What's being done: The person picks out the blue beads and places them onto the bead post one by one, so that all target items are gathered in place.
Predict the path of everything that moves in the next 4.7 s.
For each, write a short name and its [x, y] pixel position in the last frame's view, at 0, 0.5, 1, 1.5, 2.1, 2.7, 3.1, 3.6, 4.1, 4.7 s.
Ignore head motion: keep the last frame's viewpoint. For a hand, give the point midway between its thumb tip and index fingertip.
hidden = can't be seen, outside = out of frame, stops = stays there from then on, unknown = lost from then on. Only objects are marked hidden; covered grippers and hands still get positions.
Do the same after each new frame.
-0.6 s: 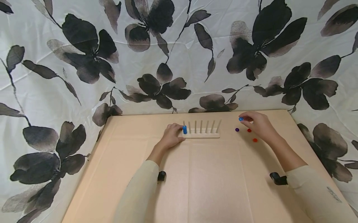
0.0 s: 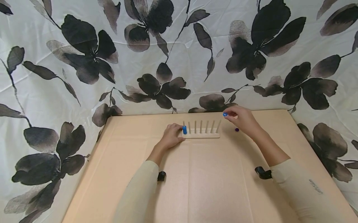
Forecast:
blue bead: [225, 115] [212, 113] [200, 114] [190, 117] [185, 119] [183, 120] [183, 122] [184, 127] stops
right hand: [224, 116] [211, 114] [198, 115] [188, 118] [183, 119] [182, 121] [182, 123] [182, 123] [190, 119] [217, 116]

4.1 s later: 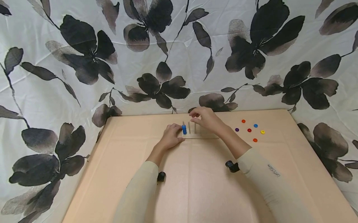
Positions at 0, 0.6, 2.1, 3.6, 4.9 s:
blue bead: [256, 125] [256, 125] [256, 126] [257, 126] [236, 113]
right hand: [190, 118] [217, 115] [256, 125] [257, 126] [236, 115]

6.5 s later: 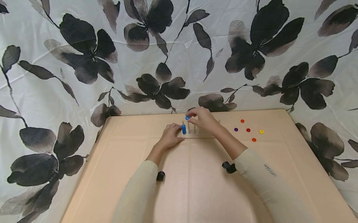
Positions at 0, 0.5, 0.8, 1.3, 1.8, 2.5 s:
blue bead: [187, 118] [183, 120] [183, 122] [182, 123] stops
right hand: [186, 119] [181, 121] [181, 123] [181, 124] [182, 124] [192, 119]

